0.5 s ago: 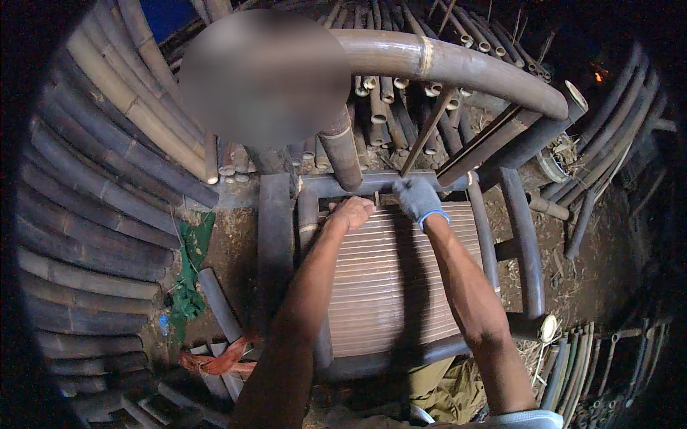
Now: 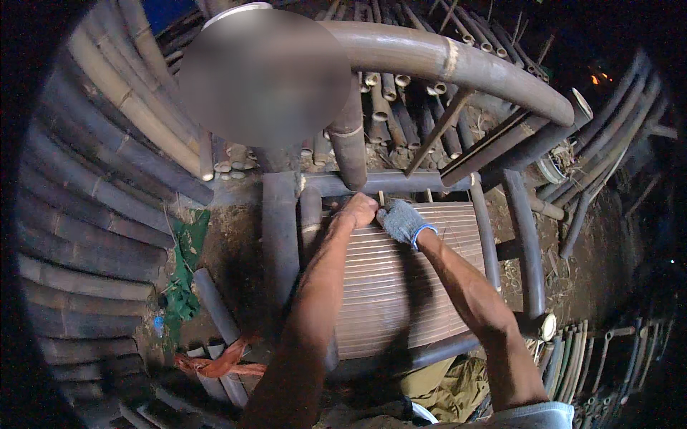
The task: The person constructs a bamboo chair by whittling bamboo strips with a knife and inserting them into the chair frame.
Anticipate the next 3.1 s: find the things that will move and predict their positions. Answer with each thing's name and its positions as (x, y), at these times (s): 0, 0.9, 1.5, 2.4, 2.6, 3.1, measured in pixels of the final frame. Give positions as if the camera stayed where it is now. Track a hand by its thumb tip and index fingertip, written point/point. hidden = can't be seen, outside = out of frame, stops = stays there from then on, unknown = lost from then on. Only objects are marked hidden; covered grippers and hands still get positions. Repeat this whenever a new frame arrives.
bundle of orange plastic twine: (220, 365) (220, 365) (220, 365) (220, 365) (220, 365) (286, 369)
left hand: (374, 208)/(371, 211) (427, 225)/(425, 195) (413, 367)/(436, 335) (349, 368)/(347, 360) (300, 367)/(297, 361) (322, 367)/(319, 361)
right hand: (382, 211)/(389, 218) (460, 275)/(464, 277) (452, 360)/(454, 351) (483, 413)/(483, 403) (520, 391)/(519, 385) (516, 383)/(516, 375)

